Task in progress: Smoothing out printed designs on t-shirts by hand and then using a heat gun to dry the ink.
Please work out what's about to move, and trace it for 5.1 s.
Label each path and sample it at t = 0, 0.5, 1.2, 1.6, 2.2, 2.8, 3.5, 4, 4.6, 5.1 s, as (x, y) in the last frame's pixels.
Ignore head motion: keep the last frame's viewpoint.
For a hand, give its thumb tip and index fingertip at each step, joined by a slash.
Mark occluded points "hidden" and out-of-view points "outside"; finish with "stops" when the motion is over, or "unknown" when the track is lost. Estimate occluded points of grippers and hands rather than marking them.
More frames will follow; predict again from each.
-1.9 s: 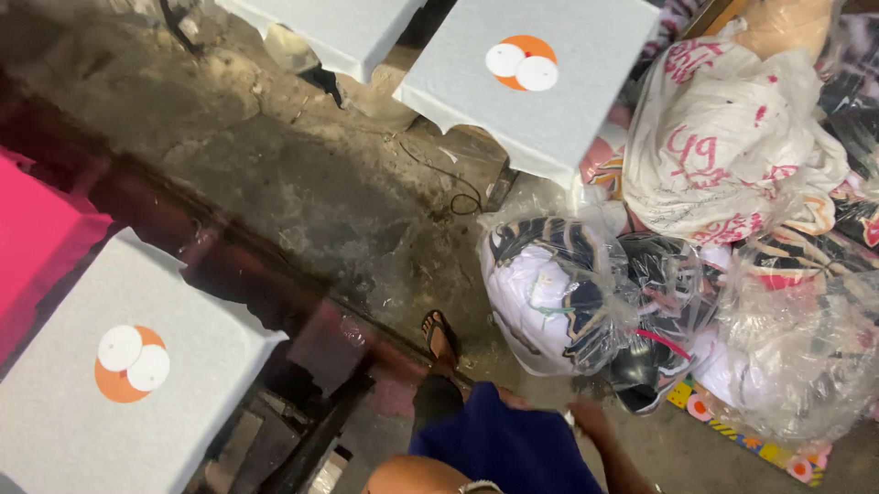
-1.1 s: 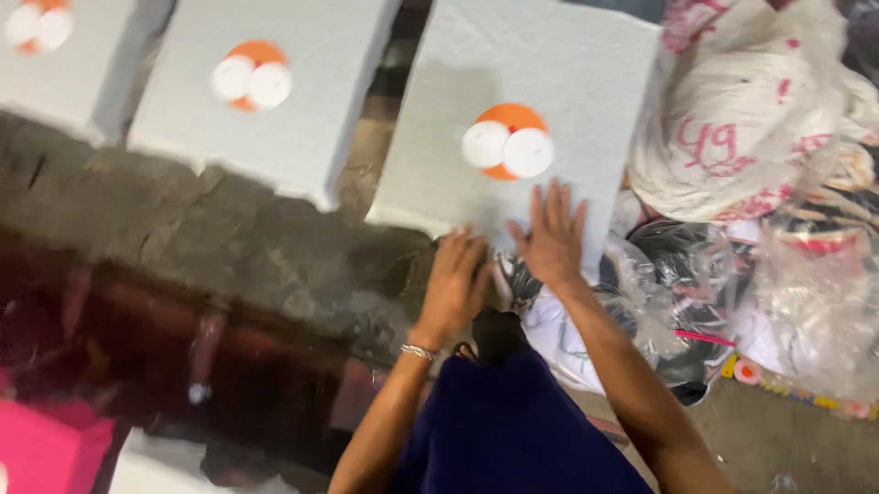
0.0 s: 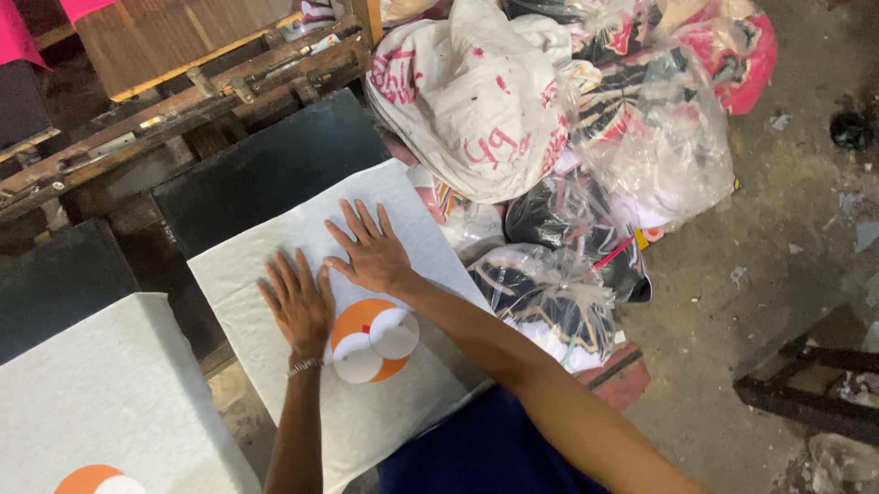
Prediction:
left hand: (327, 271)/(299, 249) (369, 391)/(340, 362) (166, 488)/(117, 490) (117, 453)/(61, 453) (12, 389)/outside outside outside outside outside outside
right hand: (325, 261)/(325, 222) (323, 321)/(328, 271) outside/(176, 477) (123, 450)/(108, 402) (65, 375)/(75, 320) outside outside outside outside outside

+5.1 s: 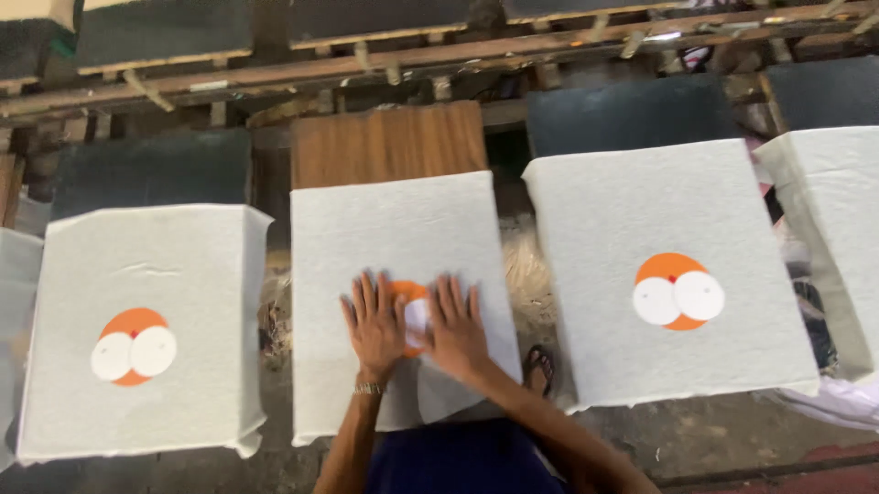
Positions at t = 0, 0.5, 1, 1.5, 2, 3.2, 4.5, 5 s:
left hand: (401, 293)/(380, 269) (367, 280)/(341, 254) (363, 310)/(342, 283) (282, 334)/(276, 309) (118, 338)/(95, 311) (103, 342)/(94, 317) (9, 377)/outside outside
right hand: (415, 326)/(429, 286) (399, 282)/(419, 245) (398, 281)/(417, 245) (339, 303)/(363, 270) (148, 324)/(156, 285) (113, 380)/(132, 340) (81, 381)/(108, 339) outside

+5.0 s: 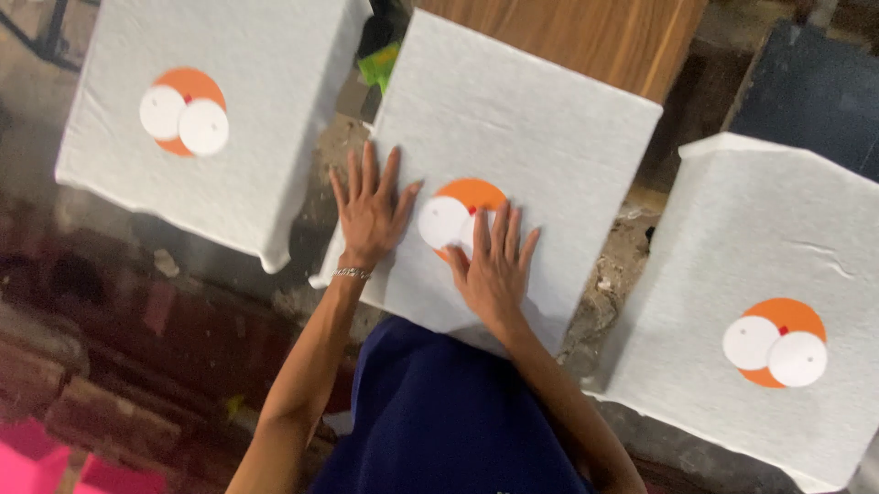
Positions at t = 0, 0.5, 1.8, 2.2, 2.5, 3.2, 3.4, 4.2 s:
left hand: (420, 191)/(401, 154) (387, 173)/(376, 146) (395, 198)/(390, 166) (385, 196)/(391, 168) (308, 174)/(265, 146) (368, 174)/(333, 134) (448, 262)/(431, 209) (486, 230)/(472, 174)
right hand: (448, 249)/(484, 211) (416, 239)/(440, 198) (418, 209)/(457, 179) (490, 207)/(515, 186) (493, 206)/(538, 187) (436, 228)/(480, 211) (515, 211)/(566, 202) (547, 281)/(605, 276)

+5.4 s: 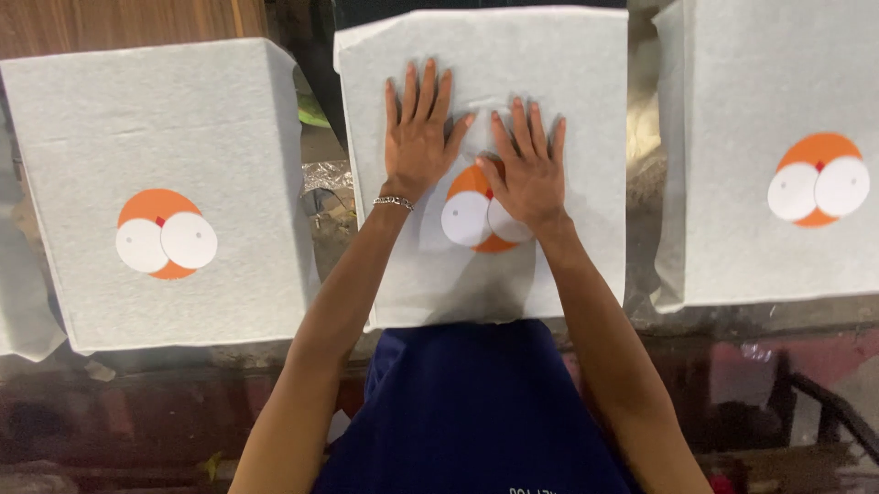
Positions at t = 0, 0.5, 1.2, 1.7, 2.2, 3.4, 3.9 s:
left hand: (472, 119)/(449, 71) (480, 75)/(458, 30) (481, 96)/(416, 63) (453, 97)/(426, 66) (416, 149)/(397, 121) (427, 221)/(407, 191) (501, 207)/(476, 176)
right hand: (477, 159)/(492, 116) (480, 109)/(493, 60) (485, 144)/(497, 100) (483, 148)/(503, 110) (445, 149)/(467, 108) (522, 280)/(535, 236) (804, 187)/(853, 179)

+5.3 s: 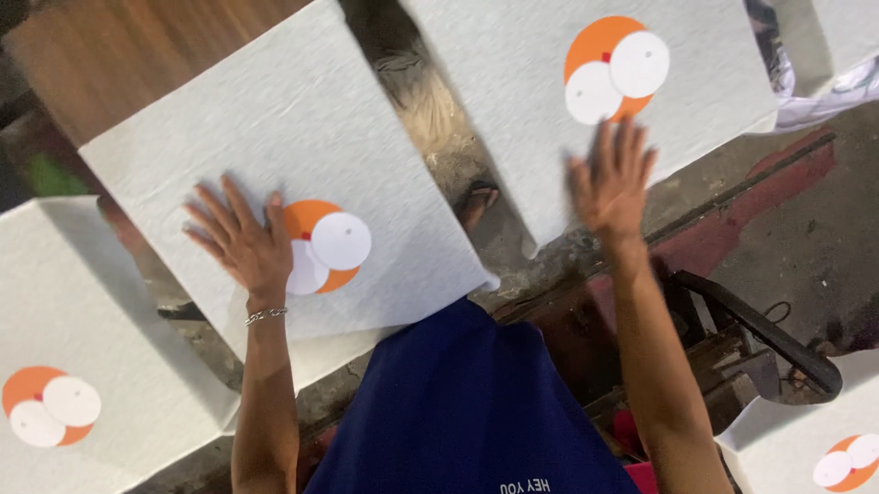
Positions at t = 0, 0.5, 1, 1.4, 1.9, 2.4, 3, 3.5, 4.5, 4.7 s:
left hand: (279, 194)/(223, 175) (282, 171)/(217, 163) (272, 163)/(210, 164) (301, 166)/(255, 170) (654, 93)/(615, 63) (662, 82)/(623, 59) (789, 93)/(772, 65) outside (863, 167)/(828, 180) (871, 234)/(863, 232)
right hand: (571, 154)/(604, 114) (559, 87)/(570, 29) (566, 73)/(597, 14) (597, 109)/(623, 44) outside outside outside outside outside outside

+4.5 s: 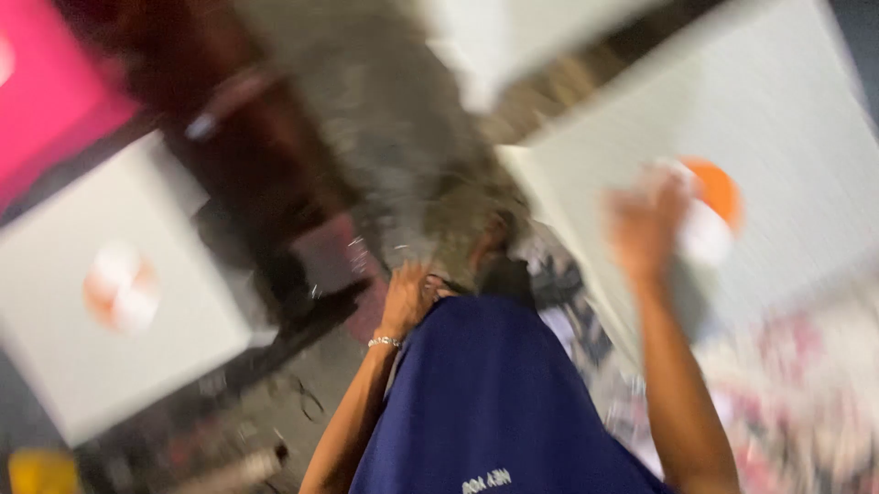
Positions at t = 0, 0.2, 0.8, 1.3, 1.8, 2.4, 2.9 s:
left hand: (439, 283)/(431, 267) (374, 356)/(376, 361) (426, 401)/(436, 404) (386, 424)/(396, 420) (358, 464)/(368, 468) (320, 470)/(327, 461) outside
right hand: (617, 189)/(651, 174) (645, 181)/(685, 171) (262, 410)/(268, 412) (236, 438)/(265, 421) (195, 491)/(204, 450) outside/(207, 450) outside/(103, 480)

